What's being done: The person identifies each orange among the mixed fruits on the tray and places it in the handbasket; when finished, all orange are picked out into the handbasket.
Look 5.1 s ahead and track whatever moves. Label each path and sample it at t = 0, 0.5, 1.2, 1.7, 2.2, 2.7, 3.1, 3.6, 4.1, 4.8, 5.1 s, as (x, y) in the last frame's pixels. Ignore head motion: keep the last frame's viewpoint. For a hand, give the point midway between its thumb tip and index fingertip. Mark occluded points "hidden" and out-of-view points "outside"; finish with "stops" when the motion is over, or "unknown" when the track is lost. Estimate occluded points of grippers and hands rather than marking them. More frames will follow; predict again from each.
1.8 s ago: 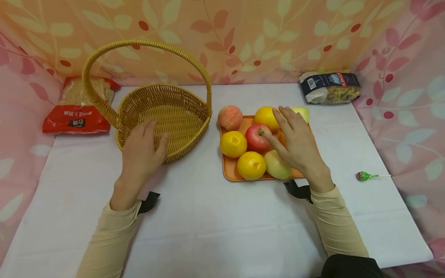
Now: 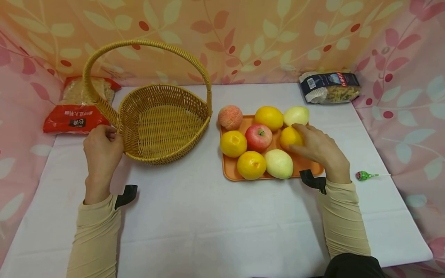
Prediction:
orange: (291, 139) (292, 139) (291, 136) (291, 128) (287, 125) (280, 122) (268, 122) (242, 117) (213, 117) (184, 121) (178, 123)
right hand: (290, 136) (291, 137) (291, 132) (292, 124) (287, 122) (280, 119) (265, 121) (240, 116) (210, 118) (180, 122) (174, 123)

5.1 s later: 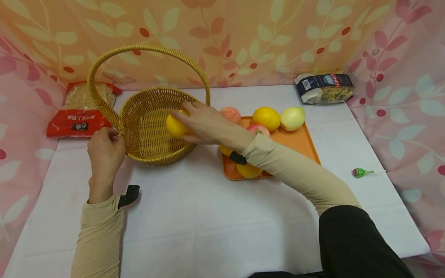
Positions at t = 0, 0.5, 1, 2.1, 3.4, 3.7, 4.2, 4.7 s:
right hand: (175, 124) (174, 126) (177, 127) (177, 126) (257, 102) (266, 107) (263, 114) (261, 117)

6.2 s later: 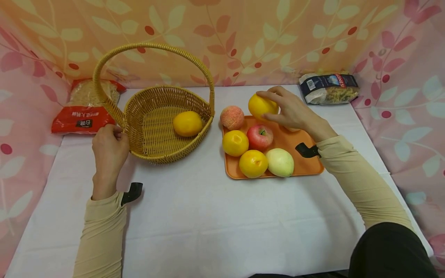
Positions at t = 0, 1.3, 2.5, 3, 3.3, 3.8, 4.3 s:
orange: (264, 107) (190, 125) (161, 135) (163, 141) (165, 141) (165, 142) (169, 142)
right hand: (260, 105) (186, 124) (155, 135) (156, 140) (159, 140) (161, 139) (165, 134)

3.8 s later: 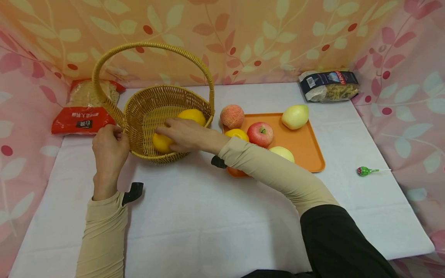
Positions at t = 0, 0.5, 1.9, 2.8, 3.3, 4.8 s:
orange: (237, 136) (237, 136) (237, 136) (234, 143) (234, 142) (201, 117)
right hand: (161, 139) (165, 134) (227, 146) (227, 145) (228, 145) (197, 121)

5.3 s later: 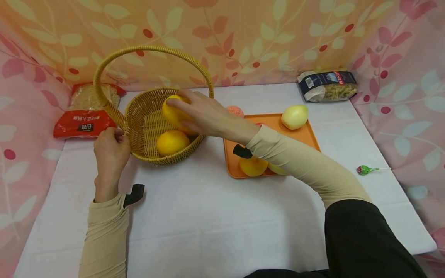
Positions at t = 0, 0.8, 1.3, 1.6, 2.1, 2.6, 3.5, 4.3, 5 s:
orange: (176, 110) (158, 111) (159, 118) (160, 120) (161, 121) stops
right hand: (171, 113) (150, 111) (153, 114) (154, 117) (155, 119) (155, 119) (200, 132) (247, 163) (246, 168)

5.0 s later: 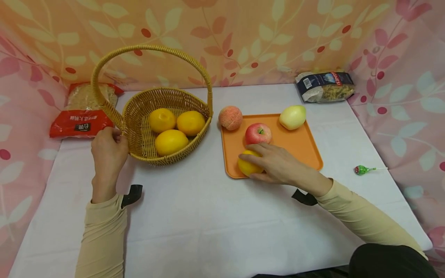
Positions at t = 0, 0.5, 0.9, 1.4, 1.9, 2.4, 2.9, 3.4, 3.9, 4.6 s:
orange: (250, 163) (251, 163) (249, 162) (235, 145) (214, 128) (185, 123) (154, 125) (140, 129) (139, 133) (140, 136)
right hand: (245, 168) (245, 168) (246, 166) (232, 149) (211, 132) (180, 128) (151, 130) (136, 132) (133, 135) (135, 135)

